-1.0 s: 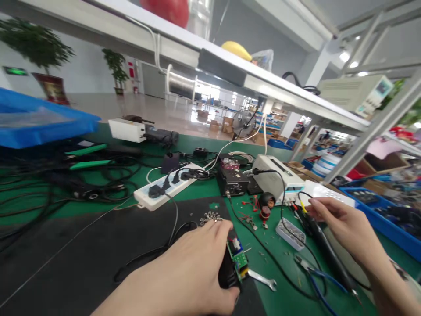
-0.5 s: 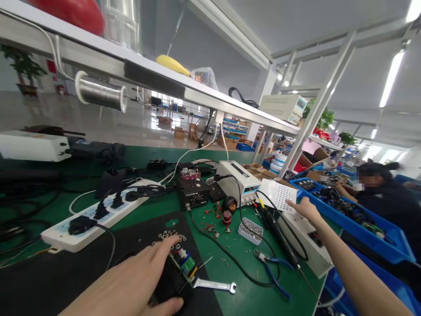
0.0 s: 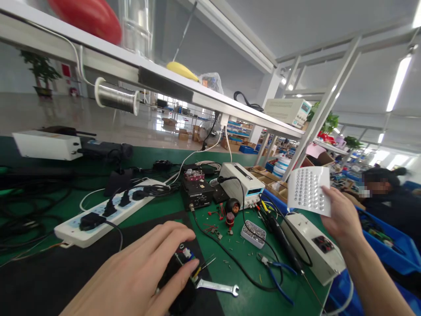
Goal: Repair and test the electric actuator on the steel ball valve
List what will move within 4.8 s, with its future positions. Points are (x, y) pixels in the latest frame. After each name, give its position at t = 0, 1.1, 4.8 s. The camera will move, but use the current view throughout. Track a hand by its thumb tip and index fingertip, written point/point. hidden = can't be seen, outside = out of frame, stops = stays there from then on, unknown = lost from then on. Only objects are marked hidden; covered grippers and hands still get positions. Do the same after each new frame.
electric actuator with green circuit board on steel ball valve: (183, 274) (163, 306) (163, 306)
white sheet of round silver stickers: (309, 190) (255, 240) (273, 196)
left hand: (188, 261)/(197, 240) (198, 278)/(208, 268) (108, 244)/(113, 235)
right hand: (320, 188)/(319, 184) (250, 273)/(241, 243) (204, 275)/(210, 279)

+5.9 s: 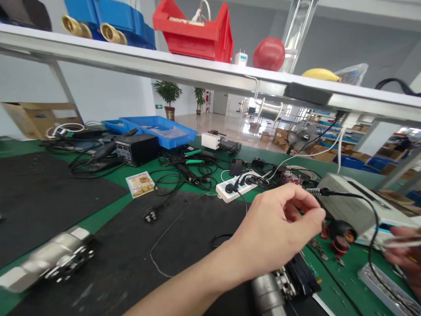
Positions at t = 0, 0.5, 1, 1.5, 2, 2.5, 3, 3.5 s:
electric actuator with green circuit board on steel ball valve: (293, 281) (293, 281) (293, 281) (293, 281) (304, 268) (265, 260) (251, 270) (244, 296)
metal tweezers: (348, 244) (364, 202) (372, 202) (416, 203) outside (380, 207) (322, 229) (326, 243)
small round silver sticker: (315, 200) (312, 201) (316, 205) (338, 197) (378, 195) (324, 216) (283, 227) (287, 250)
left hand: (327, 216)/(322, 217) (319, 203)/(311, 206) (322, 203)/(313, 208) (334, 232)/(309, 206) (308, 300)/(298, 231) (257, 291)/(262, 229) (263, 314)/(236, 248) outside/(244, 246)

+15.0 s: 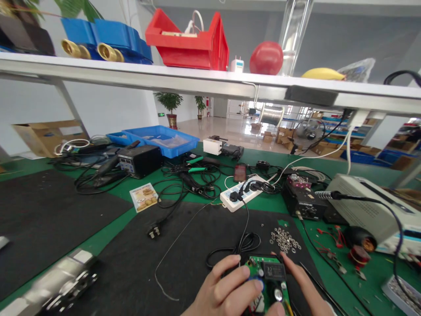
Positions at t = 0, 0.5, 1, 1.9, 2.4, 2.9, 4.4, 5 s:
electric actuator with green circuit board on steel ball valve: (267, 288) (267, 296) (267, 301) (269, 297) (269, 296) (269, 300) (267, 291) (268, 291)
small round silver sticker: (278, 294) (277, 297) (277, 306) hidden hidden (277, 300) hidden hidden
left hand: (265, 294)/(263, 302) (262, 308)/outside (262, 315)/outside outside/(280, 303) outside/(284, 305) outside/(262, 305) outside/(277, 294) outside/(277, 290)
right hand: (278, 304)/(281, 258) outside/(285, 260) outside/(283, 263) outside/(289, 258) outside/(285, 259) outside/(287, 259) outside/(286, 257) outside/(287, 257)

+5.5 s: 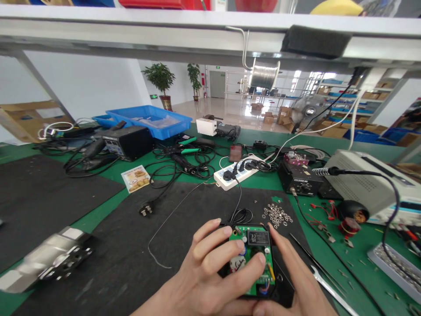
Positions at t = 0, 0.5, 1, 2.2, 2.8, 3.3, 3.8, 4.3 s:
electric actuator with green circuit board on steel ball valve: (251, 262) (251, 266) (250, 269) (247, 234) (246, 238) (231, 246) (231, 242) (232, 241)
small round silver sticker: hidden hidden (259, 266) (256, 218) (257, 220) (239, 236) stops
left hand: (261, 296)/(261, 264) (255, 296)/(259, 273) (253, 300)/(238, 258) (235, 245)/(235, 210) (254, 260)/(235, 216) (224, 282)/(225, 223) (223, 286)/(220, 223) (225, 283)/(223, 220)
right hand: (258, 296)/(275, 229) (256, 303)/(273, 230) (255, 306)/(272, 231) (273, 267)/(282, 227) (279, 261)/(277, 234) (274, 198)/(270, 191) (254, 168)/(255, 164) (255, 168)/(256, 161)

